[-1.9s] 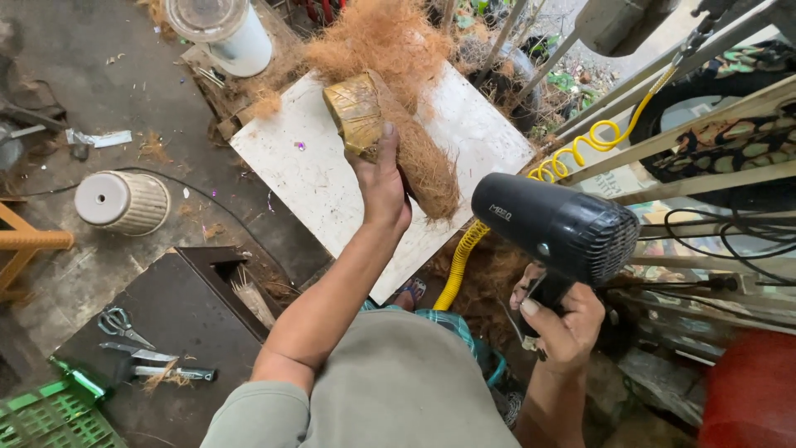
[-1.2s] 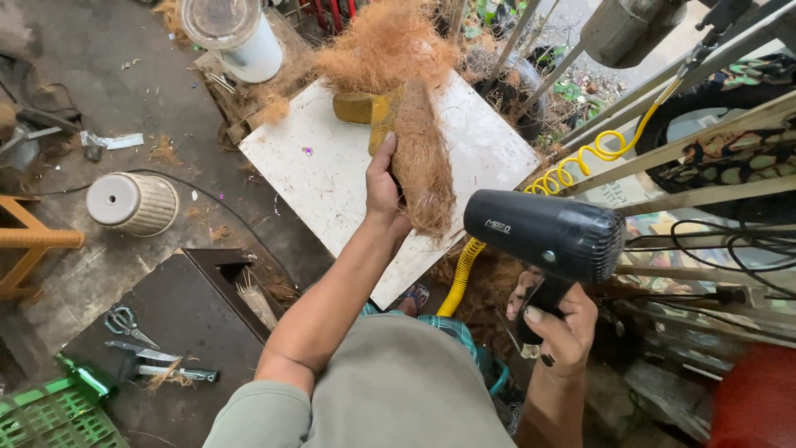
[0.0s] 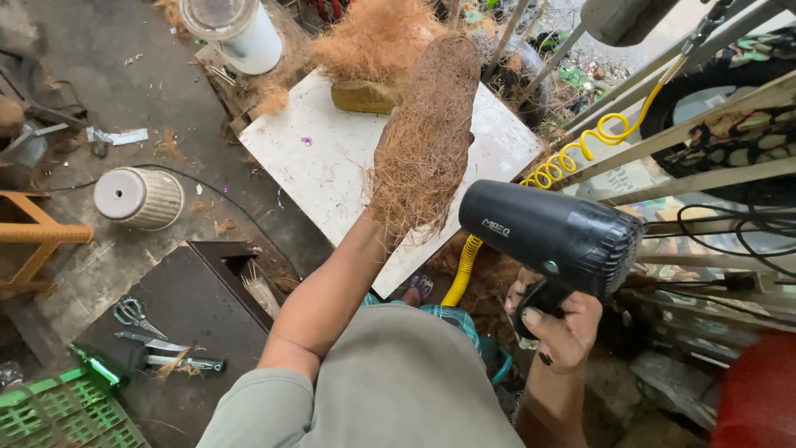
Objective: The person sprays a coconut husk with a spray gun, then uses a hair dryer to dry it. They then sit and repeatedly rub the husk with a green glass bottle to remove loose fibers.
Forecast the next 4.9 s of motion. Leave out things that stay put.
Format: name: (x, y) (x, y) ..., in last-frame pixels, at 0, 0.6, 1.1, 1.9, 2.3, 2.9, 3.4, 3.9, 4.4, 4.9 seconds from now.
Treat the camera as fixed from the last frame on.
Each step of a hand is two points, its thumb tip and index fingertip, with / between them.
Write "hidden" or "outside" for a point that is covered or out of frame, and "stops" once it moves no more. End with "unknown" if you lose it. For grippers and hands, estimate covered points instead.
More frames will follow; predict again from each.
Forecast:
shoe-shaped form covered in coconut fiber: (427, 139) (448, 151) (448, 148) (452, 144) (454, 142) (456, 143) (471, 152) (462, 163) (417, 168) (383, 191)
black hair dryer: (551, 241) (554, 229) (559, 230) (543, 238) (534, 246) (556, 232) (559, 246) (544, 256) (467, 288) (449, 299)
left hand: (397, 112)/(454, 117) (417, 118)/(464, 125) (428, 118)/(466, 124) (432, 112)/(460, 113) (434, 111)/(458, 109) (445, 123)/(465, 112) (461, 147)/(476, 121) (446, 134)/(474, 137) (401, 143)/(427, 138) (367, 160)/(399, 162)
right hand: (527, 313)/(525, 287) (524, 303)/(525, 281) (523, 302)/(527, 265) (520, 302)/(528, 275) (516, 308)/(520, 284) (528, 298)/(534, 273) (531, 310)/(534, 283) (537, 327)/(537, 304) (466, 318)/(469, 319) (439, 329)/(443, 330)

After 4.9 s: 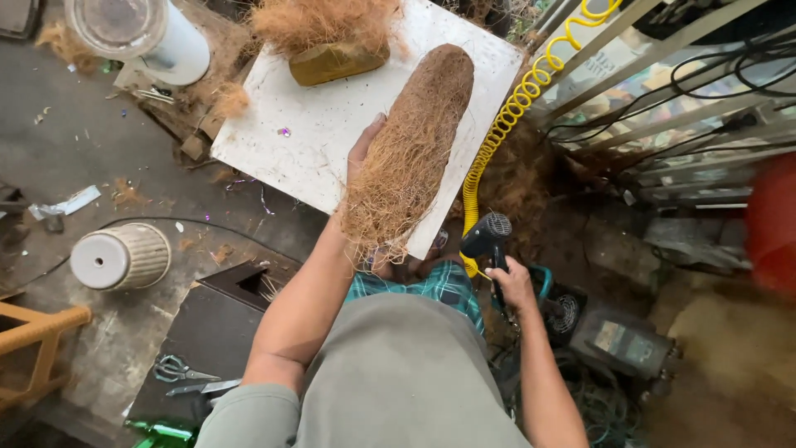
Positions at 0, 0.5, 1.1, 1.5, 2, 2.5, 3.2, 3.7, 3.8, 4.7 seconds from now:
shoe-shaped form covered in coconut fiber: (410, 152) (387, 153) (376, 140) (363, 138) (359, 139) (350, 140) (363, 121) (355, 117) (358, 116) (397, 135)
black hair dryer: (488, 239) (492, 241) (529, 208) (492, 209) (488, 216) (486, 204) (491, 205) (490, 213) (501, 208) (576, 140)
left hand: (385, 125)/(415, 116) (358, 123)/(395, 116) (358, 119)/(379, 109) (344, 121)/(358, 112) (339, 120)/(351, 114) (326, 116)/(349, 105) (332, 101)/(364, 91) (307, 90)/(344, 94) (314, 96)/(358, 87) (373, 96)/(419, 102)
right hand: (489, 270)/(492, 269) (490, 276)/(489, 269) (517, 281)/(512, 247) (484, 286)/(486, 258) (471, 288)/(472, 261) (462, 279)/(465, 246) (457, 282)/(460, 247) (458, 282)/(460, 255) (464, 279)/(467, 252) (526, 206)/(545, 181)

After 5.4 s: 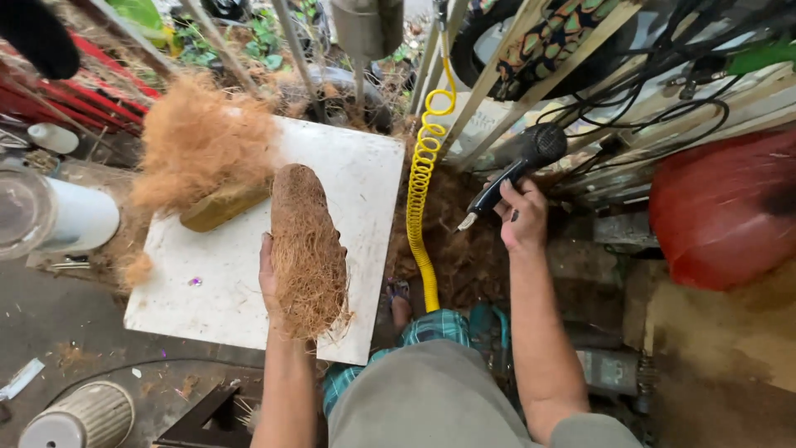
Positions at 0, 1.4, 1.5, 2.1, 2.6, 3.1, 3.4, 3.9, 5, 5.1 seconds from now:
shoe-shaped form covered in coconut fiber: (306, 249) (317, 247) (301, 255) (87, 408) outside outside outside outside outside outside
black hair dryer: (535, 153) (545, 59) (527, 52) (527, 52) hidden hidden hidden hidden hidden hidden
left hand: (271, 241)/(317, 223) (268, 232)/(308, 219) (258, 243)/(292, 224) outside/(83, 381) outside outside outside outside outside outside
right hand: (505, 180)/(507, 175) (559, 59)/(556, 51) (552, 59)/(544, 47) (421, 169)/(410, 169) (74, 436)/(87, 425) outside outside outside outside outside

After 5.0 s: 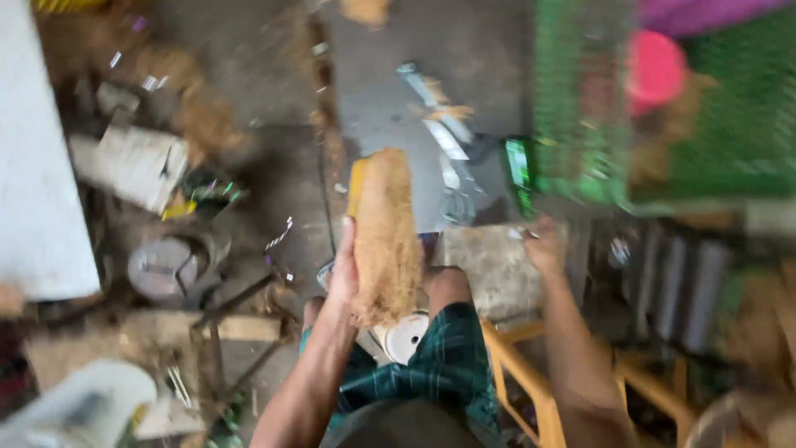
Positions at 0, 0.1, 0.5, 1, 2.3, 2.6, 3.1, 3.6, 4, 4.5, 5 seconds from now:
shoe-shaped form covered in coconut fiber: (384, 234) (370, 225) (353, 185) (352, 210) (355, 281) (336, 285) (326, 296) (338, 297) (320, 297) (330, 300) (368, 280)
green glass bottle: (519, 172) (519, 172) (517, 167) (426, 205) (393, 251) (372, 294) (380, 290) (412, 265) (383, 289) (392, 275) (468, 248)
left hand: (355, 217)/(395, 215) (346, 213)/(383, 208) (324, 182)/(357, 173) (323, 203)/(346, 192) (328, 277)/(350, 264) (320, 291)/(334, 273) (316, 316)/(310, 296) (344, 304)/(310, 299) (343, 295)/(308, 305) (335, 308)/(308, 307) (340, 297)/(350, 270)
right hand: (523, 227)/(537, 215) (512, 214)/(537, 202) (502, 194)/(534, 179) (453, 232)/(463, 209) (418, 279)/(420, 269) (404, 314)/(400, 299) (404, 314)/(406, 299) (425, 297)/(426, 276) (408, 308)/(410, 303) (407, 301)/(410, 299) (447, 291)/(451, 271)

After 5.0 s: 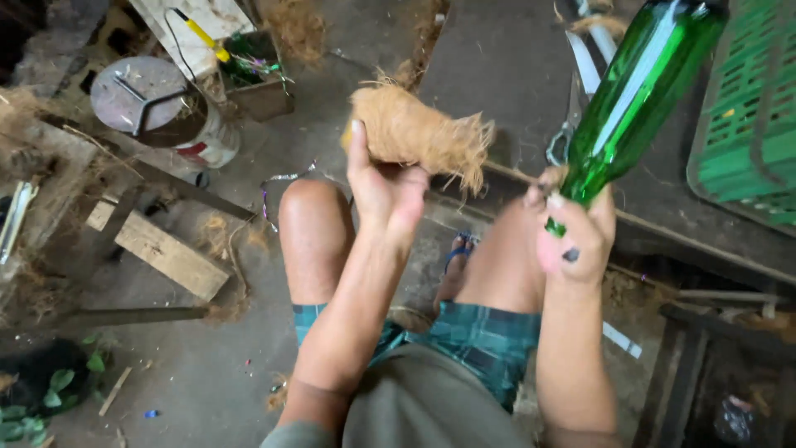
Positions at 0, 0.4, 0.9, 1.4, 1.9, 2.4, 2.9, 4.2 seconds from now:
shoe-shaped form covered in coconut fiber: (413, 132) (446, 215) (428, 200) (407, 184) (416, 301) (418, 309) (432, 303) (424, 304)
green glass bottle: (634, 106) (527, 141) (496, 114) (459, 109) (466, 222) (458, 261) (467, 220) (463, 242)
left hand: (357, 117)/(390, 112) (400, 192)/(435, 190) (372, 206)/(438, 215) (402, 186)/(382, 158) (409, 294)/(416, 273) (428, 306)/(424, 274) (441, 310)/(436, 260) (430, 311)/(426, 262)
right hand: (547, 203)/(570, 164) (486, 234)/(489, 172) (456, 213)/(472, 157) (435, 189)/(454, 142) (501, 267)/(486, 232) (485, 319)/(500, 266) (520, 268)/(509, 215) (519, 304)/(520, 257)

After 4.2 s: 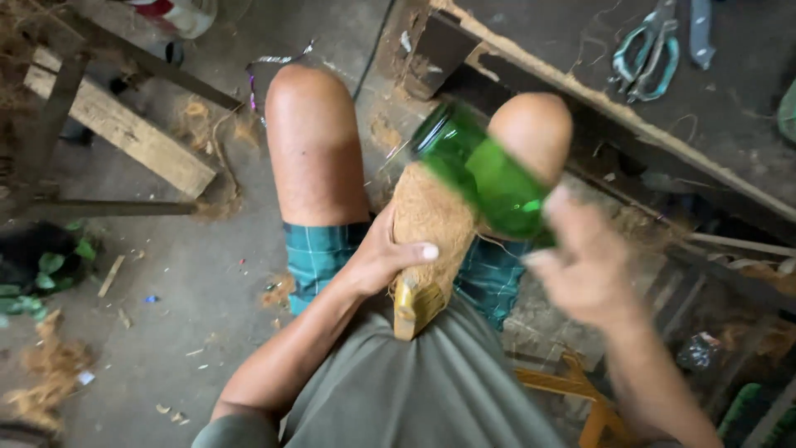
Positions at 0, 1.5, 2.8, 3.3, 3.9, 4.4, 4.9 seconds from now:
shoe-shaped form covered in coconut fiber: (430, 243) (514, 156) (498, 188) (499, 178) (458, 175) (471, 156) (545, 139)
green glass bottle: (485, 174) (621, 65) (573, 114) (567, 122) (531, 160) (609, 76) (692, 63)
left hand: (437, 253)/(438, 193) (523, 220)/(543, 156) (494, 173)/(498, 133) (465, 195)/(467, 166) (424, 178)/(441, 153) (430, 179)/(433, 136) (499, 199)/(486, 130)
right hand: (538, 252)/(552, 201) (567, 182)/(569, 149) (553, 190)/(618, 150) (551, 186)/(578, 159) (532, 221)/(580, 172) (608, 149)/(595, 118) (611, 135)/(676, 93)

